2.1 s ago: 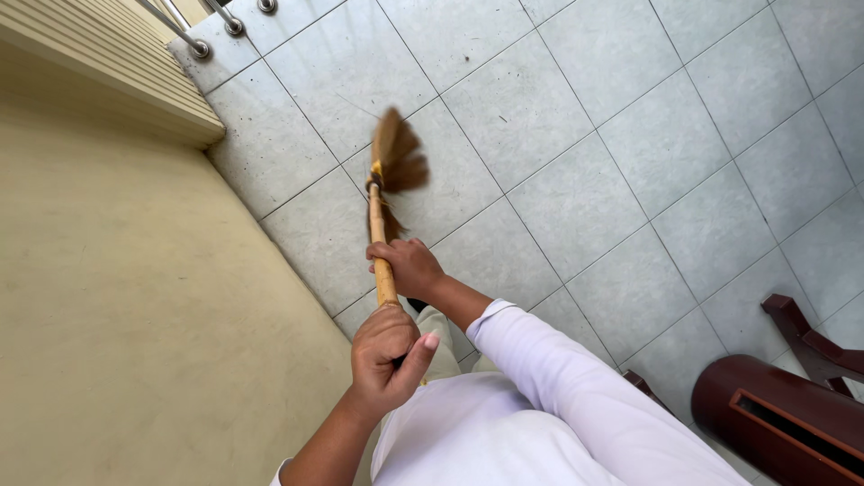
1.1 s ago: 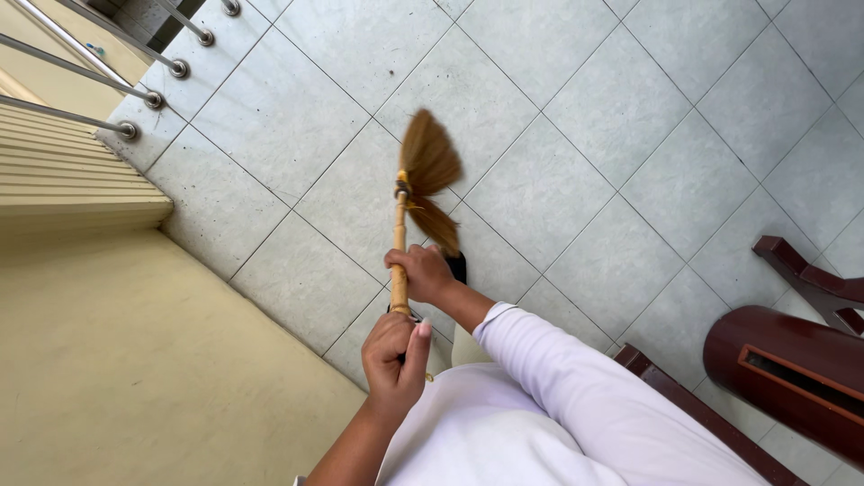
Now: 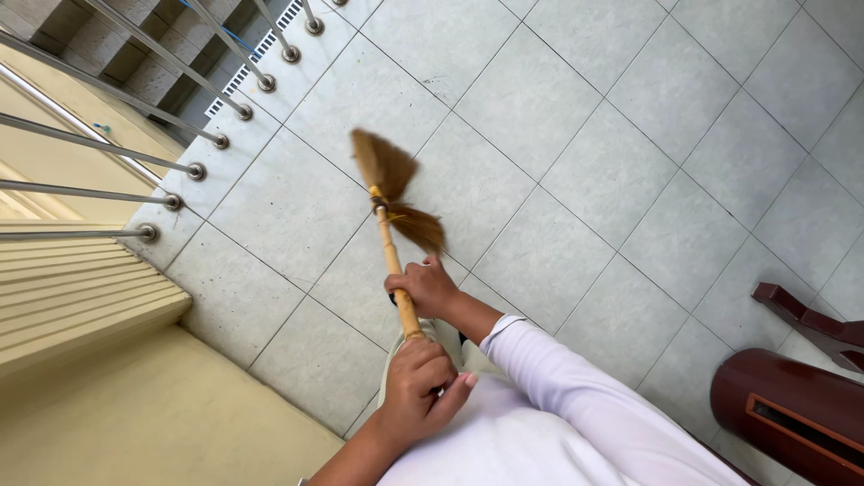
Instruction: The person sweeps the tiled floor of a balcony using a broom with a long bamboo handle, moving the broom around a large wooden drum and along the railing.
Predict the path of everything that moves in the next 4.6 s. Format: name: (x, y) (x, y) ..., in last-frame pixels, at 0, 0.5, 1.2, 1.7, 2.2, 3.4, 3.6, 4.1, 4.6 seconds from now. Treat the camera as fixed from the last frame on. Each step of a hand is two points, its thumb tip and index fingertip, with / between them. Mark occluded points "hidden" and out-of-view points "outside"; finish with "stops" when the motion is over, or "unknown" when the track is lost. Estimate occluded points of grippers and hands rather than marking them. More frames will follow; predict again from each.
grass broom with bamboo handle: (389, 243) (502, 212) (423, 90) (386, 31) (355, 21) (333, 111) (347, 59) (375, 113) (245, 177)
left hand: (474, 374)/(443, 391) (479, 311)/(450, 331) (400, 147)/(412, 175) (470, 162)/(453, 187) (407, 83)/(398, 116) (465, 145)/(432, 164) (495, 135)/(472, 153) (407, 152)/(386, 182) (357, 330)/(330, 340)
right hand: (400, 297)/(395, 292) (493, 256)/(482, 244) (420, 166)/(415, 163) (424, 131)/(411, 123) (391, 112)/(387, 113) (373, 191)/(362, 186) (391, 159)/(378, 152) (394, 189)/(383, 186) (325, 248)/(313, 233)

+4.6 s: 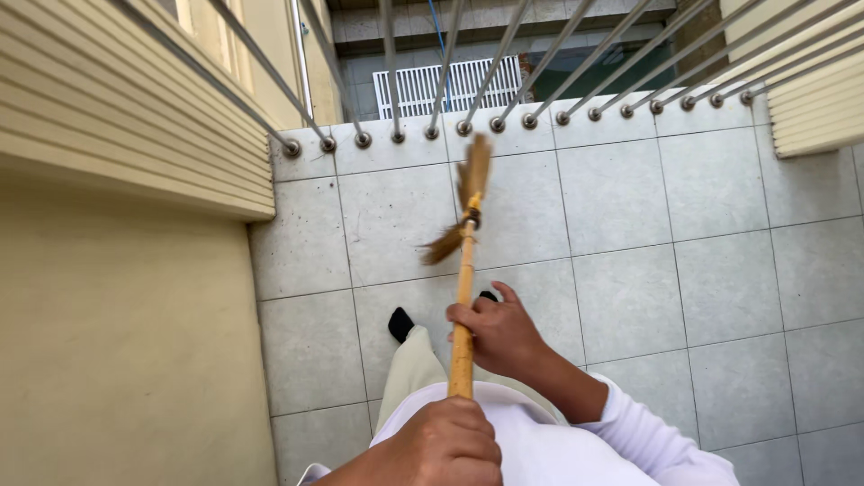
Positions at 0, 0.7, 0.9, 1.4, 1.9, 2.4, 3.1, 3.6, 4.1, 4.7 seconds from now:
grass broom with bamboo handle: (466, 266) (327, 251) (373, 257) (348, 258) (341, 370) (327, 219) (339, 219) (371, 189) (349, 141) (369, 203)
left hand: outside/(469, 477) (419, 453)/(393, 456) (442, 392)/(402, 405) (528, 394)/(509, 406) (445, 337)/(439, 365) (510, 329)/(482, 359) (518, 318)/(493, 331) (481, 314)/(465, 337) (446, 264)/(428, 284) (475, 308)/(449, 329)
right hand: (453, 337)/(454, 319) (351, 328)/(347, 313) (380, 317)/(378, 302) (405, 327)/(392, 322) (406, 377)/(396, 383) (400, 278)/(385, 277) (407, 280)/(394, 276) (422, 270)/(407, 269) (377, 214)/(367, 209) (398, 263)/(384, 261)

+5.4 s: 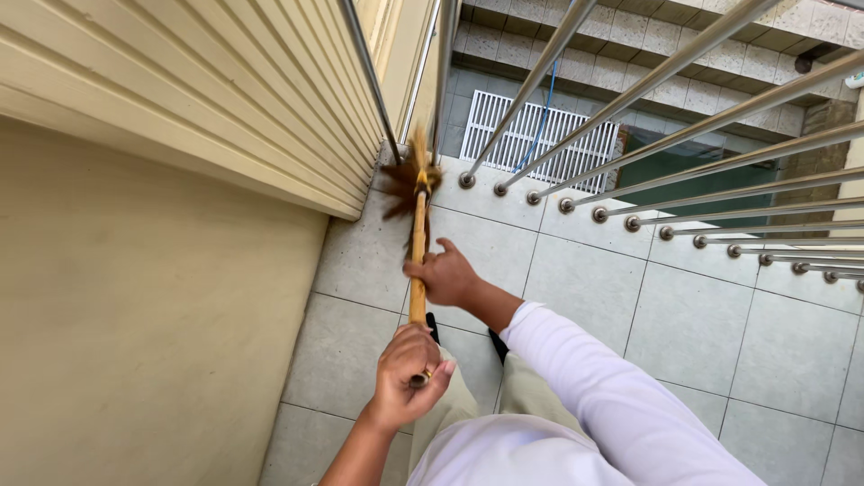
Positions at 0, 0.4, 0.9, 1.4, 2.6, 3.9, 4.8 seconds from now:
grass broom with bamboo handle: (419, 236) (381, 243) (339, 219) (357, 243) (548, 295) (767, 410) outside
left hand: (453, 361)/(426, 376) (398, 473)/(365, 477) (345, 355)/(318, 372) (386, 479)/(370, 482) (533, 430)/(502, 417) outside outside
right hand: (424, 284)/(410, 276) (394, 320)/(378, 313) (351, 269)/(338, 259) (357, 329)/(345, 314) (498, 325)/(500, 312) (677, 413)/(682, 407) (795, 414)/(783, 409)

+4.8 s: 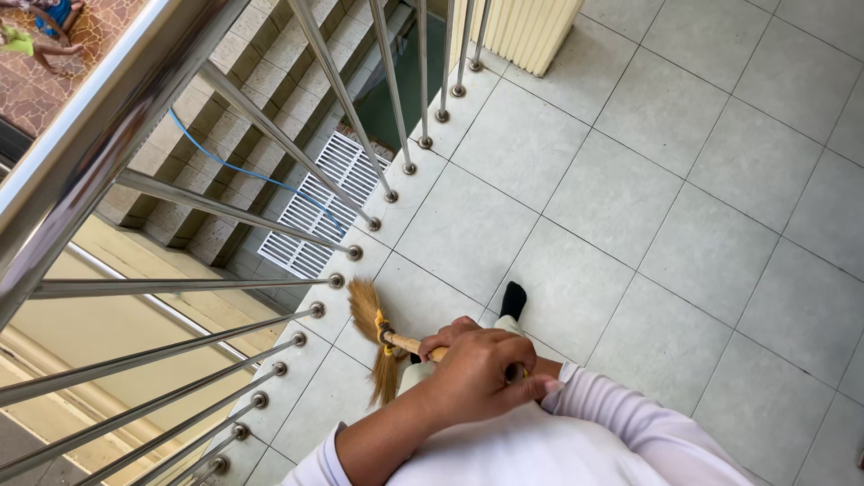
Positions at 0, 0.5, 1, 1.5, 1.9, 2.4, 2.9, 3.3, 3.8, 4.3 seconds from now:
grass broom with bamboo handle: (409, 344) (564, 170) (542, 211) (659, 176) (599, 129) (625, 93) (629, 70) (734, 53) (705, 51) (761, 54)
left hand: (552, 390)/(521, 377) (655, 256)/(622, 263) (748, 293)/(711, 284) (707, 257)/(678, 253) (737, 229)/(701, 218) (750, 118)/(726, 123) (826, 77)/(786, 81) outside/(834, 94) outside outside/(842, 99)
right hand: (437, 356)/(430, 363) (555, 226)/(548, 219) (544, 267)/(549, 259) (604, 233)/(608, 229) (567, 199)/(571, 194) (610, 146)/(611, 142) (620, 132)/(621, 126) (703, 114)/(701, 108) (707, 106)/(708, 101) (734, 109)/(735, 111)

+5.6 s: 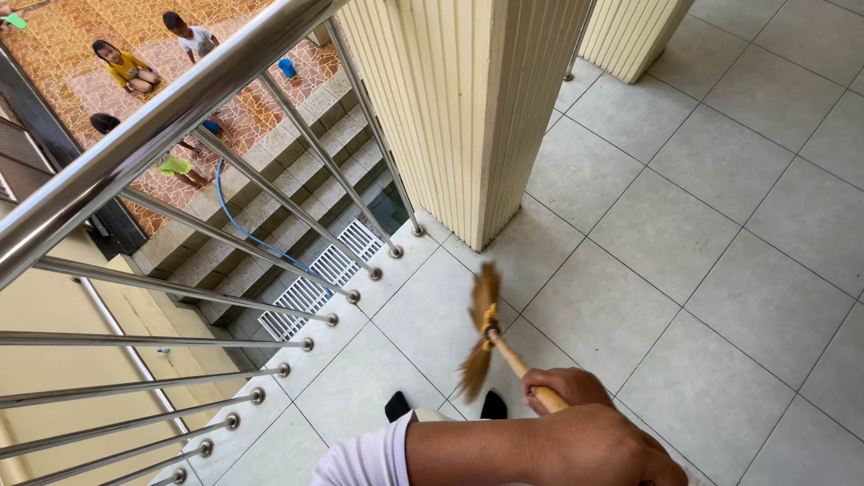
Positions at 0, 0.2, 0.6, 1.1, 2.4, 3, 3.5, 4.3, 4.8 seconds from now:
grass broom with bamboo handle: (510, 356) (473, 360) (598, 332) (503, 356) (632, 328) (554, 435) (613, 366) (485, 349) (475, 390)
left hand: outside (631, 470)/(614, 451) (640, 442)/(614, 425) (665, 484)/(640, 459) (647, 459)/(642, 445) (635, 439)/(618, 431) outside (492, 441)/(497, 428) (457, 478)/(463, 465)
right hand: (528, 402)/(528, 389) (504, 396)/(503, 389) (590, 370)/(587, 363) (528, 391)/(528, 380) (615, 377)/(622, 369) (562, 445)/(580, 443) (605, 406)/(620, 403) (505, 377)/(513, 374) (497, 433)/(508, 431)

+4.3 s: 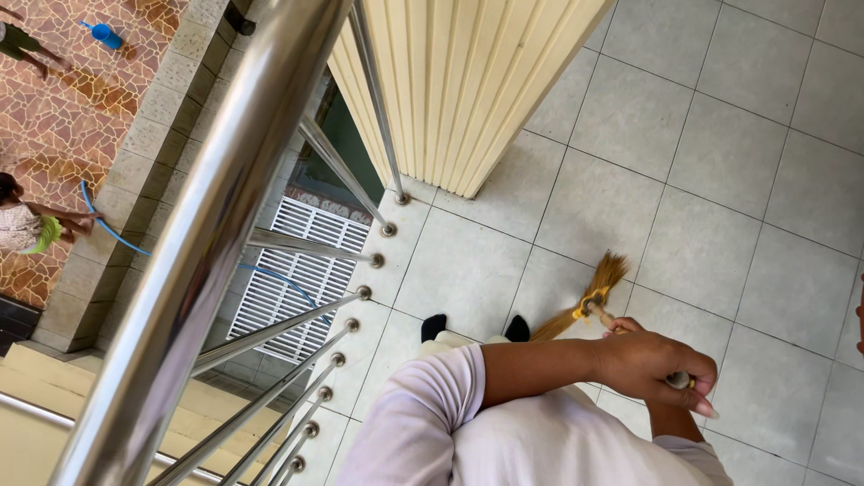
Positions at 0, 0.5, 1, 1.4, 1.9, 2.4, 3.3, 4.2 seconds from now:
grass broom with bamboo handle: (603, 316) (610, 359) (621, 390) (697, 306) (700, 447) (742, 242) (795, 325) (820, 341)
left hand: (702, 417)/(686, 398) (689, 466)/(673, 446) (718, 415)/(694, 404) (806, 452)/(786, 429) outside/(791, 476) (863, 341)/(838, 327) outside outside
right hand: (620, 330)/(624, 324) (631, 383)/(638, 377) (619, 379)/(627, 373) (677, 329)/(690, 324) (662, 437)/(671, 437) (694, 274)/(700, 275) (728, 330)/(722, 330) (798, 344)/(777, 346)

